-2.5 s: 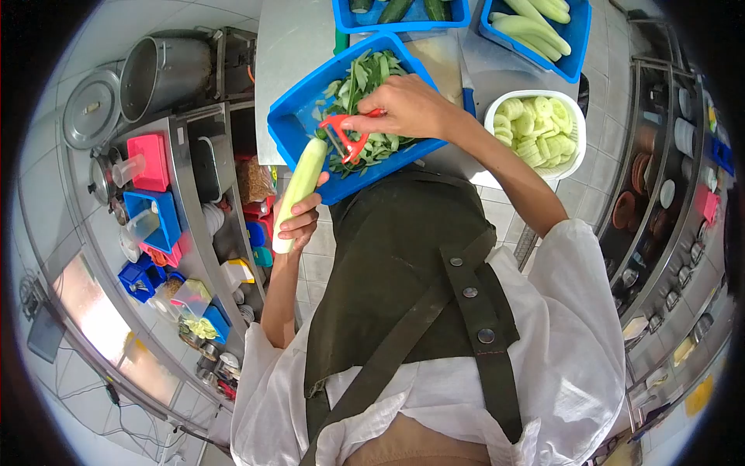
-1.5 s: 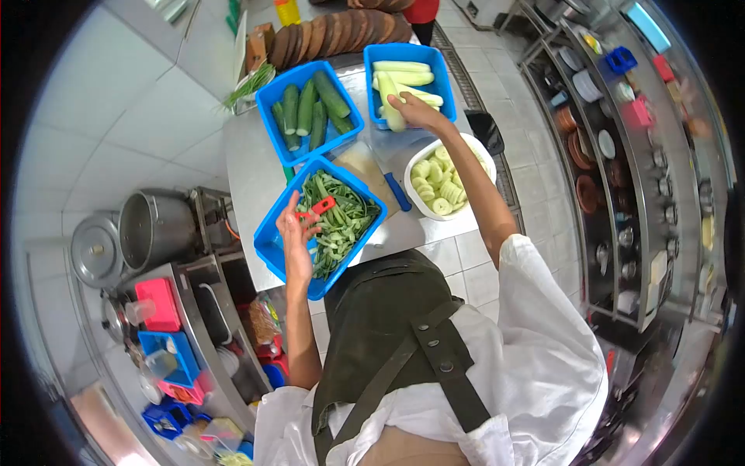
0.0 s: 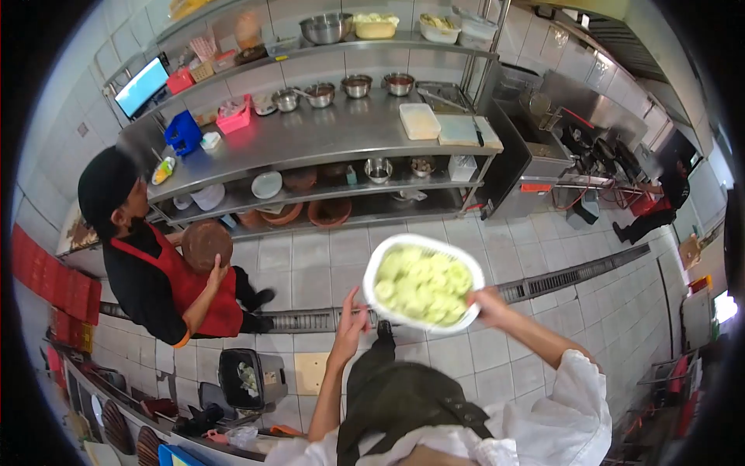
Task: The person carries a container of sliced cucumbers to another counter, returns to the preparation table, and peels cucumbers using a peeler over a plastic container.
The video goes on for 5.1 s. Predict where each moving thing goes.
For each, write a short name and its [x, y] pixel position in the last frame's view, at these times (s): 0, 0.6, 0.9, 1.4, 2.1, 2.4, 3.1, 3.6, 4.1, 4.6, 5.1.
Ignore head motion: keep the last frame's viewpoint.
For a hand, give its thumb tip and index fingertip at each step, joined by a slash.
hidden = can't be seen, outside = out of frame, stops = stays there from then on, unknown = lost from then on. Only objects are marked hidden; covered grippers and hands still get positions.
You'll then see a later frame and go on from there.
white container of cucumber slices: [423, 284] [480, 83] [437, 48] [417, 33] [404, 41] [405, 38] [407, 30] [407, 30] [405, 30] stops
left hand: [364, 311]/[355, 288] [408, 196]/[405, 195] [427, 66]/[405, 62] [401, 35]/[398, 38] [384, 37]/[388, 38] [386, 34]/[390, 35] [387, 23]/[386, 29] [364, 29]/[368, 23] [357, 32]/[359, 23] [352, 30]/[357, 23] [340, 28]/[332, 17]
right hand: [466, 301]/[458, 293] [508, 103]/[500, 102] [450, 61]/[443, 63] [416, 39]/[416, 42] [441, 38]/[433, 42] [440, 35]/[441, 27] [418, 42]/[424, 35] [416, 37]/[425, 30] [413, 33]/[422, 30] [409, 38]/[413, 32] [406, 30]/[406, 22]

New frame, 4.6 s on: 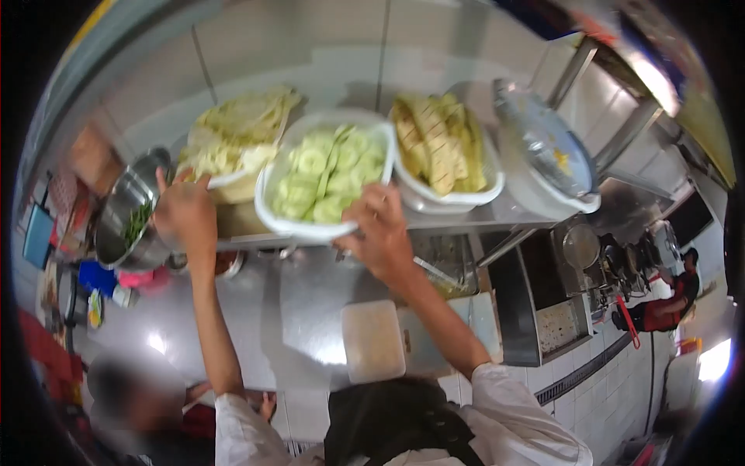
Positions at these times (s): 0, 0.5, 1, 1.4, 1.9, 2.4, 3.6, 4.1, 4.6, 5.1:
white container of cucumber slices: [326, 175] [335, 146] [335, 146] [335, 146] [335, 146] hidden hidden hidden hidden hidden
yellow container of cabbage: [237, 142] [229, 157] [229, 157] [229, 157] [229, 157] [229, 157] hidden hidden hidden hidden
left hand: [201, 197]/[207, 175] [156, 242]/[120, 238] [155, 276]/[105, 301] [297, 434]/[273, 447] outside outside unknown
right hand: [338, 235]/[349, 219] [322, 222]/[319, 198] [341, 346]/[333, 321] [357, 396]/[345, 376] unknown

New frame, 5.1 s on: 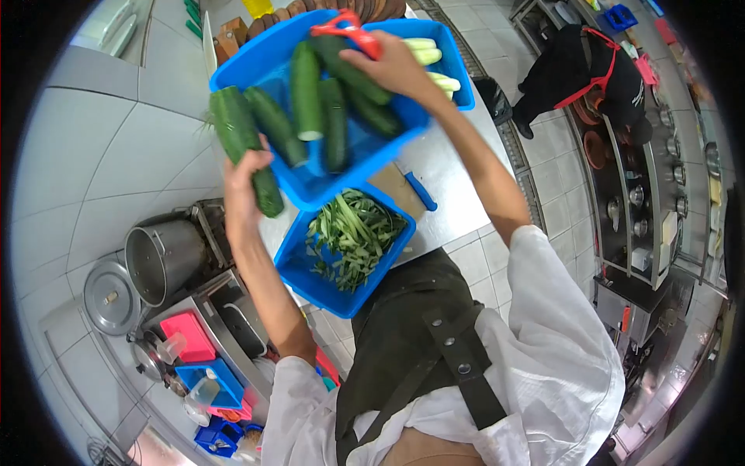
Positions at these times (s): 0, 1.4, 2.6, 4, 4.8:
red peeler: [349, 31] [340, 271] [319, 296] [335, 303] [295, 267]
blue tub of unpeeled cucumbers: [319, 107] [474, 192] stops
cucumber: [246, 149] [344, 278] [299, 264] [290, 267] [300, 274]
cucumber: [350, 70] [497, 178] stops
left hand: [265, 152]/[266, 136] [317, 273]/[333, 248] [269, 267]/[289, 248] [259, 268]/[274, 247] [264, 270]/[279, 253]
right hand: [345, 59]/[366, 51] [363, 267]/[358, 253] [343, 278]/[341, 270] [350, 285]/[348, 278] [316, 267]/[314, 261]

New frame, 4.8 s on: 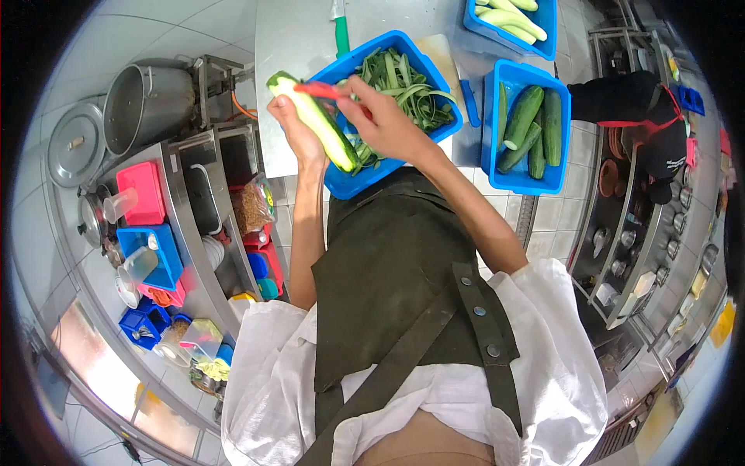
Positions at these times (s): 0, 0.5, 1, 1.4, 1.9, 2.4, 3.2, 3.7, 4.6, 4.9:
red peeler: [326, 93] [332, 107] [346, 142] [332, 106] [345, 142] [358, 149] [371, 144] [397, 162] [379, 157] [382, 162]
cucumber: [313, 121] [312, 123] [299, 123] [310, 121] [296, 120] [303, 122] [292, 124] [290, 118] [287, 104] [288, 100]
left hand: [273, 99]/[297, 91] [266, 107]/[294, 90] [260, 105]/[285, 93] [272, 101]/[302, 92] [259, 103]/[284, 91] [261, 107]/[289, 95] [239, 111]/[267, 98] [239, 99]/[268, 93] [244, 86]/[260, 83] [236, 90]/[271, 72]
right hand: [348, 107]/[346, 103] [353, 123]/[351, 117] [364, 150]/[362, 143] [352, 126]/[352, 122] [361, 143]/[361, 139] [375, 150]/[372, 142] [389, 158]/[385, 148] [408, 178]/[405, 165] [392, 166]/[389, 155] [395, 172]/[390, 160]

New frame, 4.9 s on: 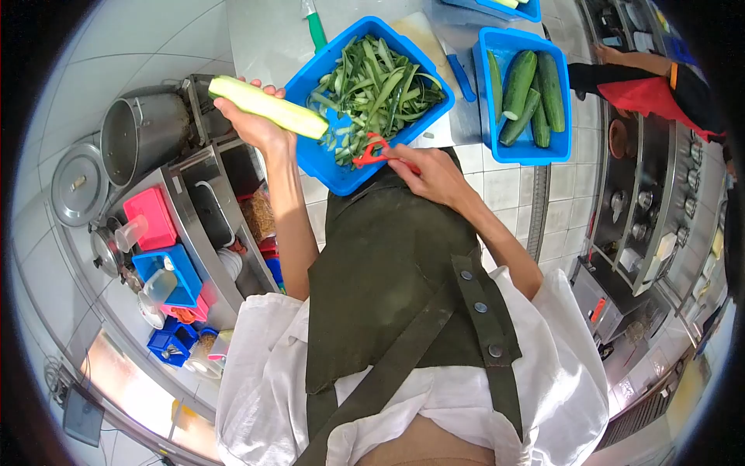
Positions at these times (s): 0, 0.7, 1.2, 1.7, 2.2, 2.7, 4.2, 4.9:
red peeler: [375, 153] [378, 151] [357, 125] [348, 118] [354, 132] [364, 131] [401, 111] [373, 93]
cucumber: [269, 107] [280, 104] [301, 105] [304, 106] [274, 105] [275, 104] [297, 146] [324, 180]
left hand: [215, 108]/[247, 82] [240, 91]/[261, 78] [259, 78]/[285, 74] [282, 77]/[271, 78] [227, 93]/[253, 79] [230, 94]/[262, 78] [274, 112]/[306, 107] [328, 144]/[342, 151]
right hand: [389, 161]/[383, 149] [392, 158]/[389, 147] [384, 144]/[380, 137] [371, 140]/[369, 124] [377, 147]/[375, 138] [380, 144]/[376, 134] [414, 130]/[415, 119] [369, 95]/[393, 86]

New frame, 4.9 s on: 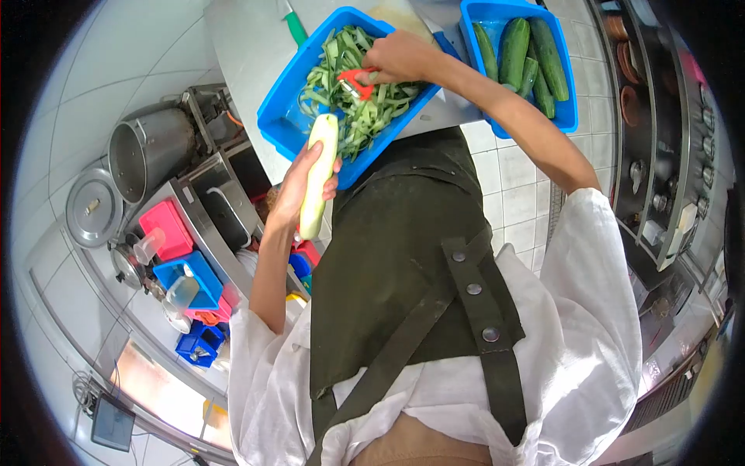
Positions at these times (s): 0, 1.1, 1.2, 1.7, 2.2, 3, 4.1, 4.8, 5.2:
red peeler: [357, 83] [333, 107] [341, 107] [340, 92] [352, 88] [347, 103] [459, 40] [547, 50] [461, 63]
cucumber: [318, 176] [315, 166] [320, 170] [306, 164] [306, 163] [310, 162] [429, 62] outside outside
cucumber: [551, 59] [551, 59] [551, 59] [551, 59] [551, 59] [551, 59] [551, 59] [543, 54] [348, 85]
left hand: [316, 141]/[334, 145] [321, 139]/[325, 142] [334, 153]/[324, 146] [314, 138]/[315, 140] [312, 151]/[309, 141] [303, 136]/[325, 146] [326, 91]/[344, 68] [341, 63]/[348, 54] [340, 73]/[362, 69]
right hand: [353, 85]/[378, 72] [340, 99]/[369, 88] [345, 96]/[371, 85] [349, 90]/[368, 80] [346, 93]/[367, 82] [355, 99]/[383, 88] [409, 60]/[413, 56] [540, 75]/[557, 64] [454, 89]/[457, 76]

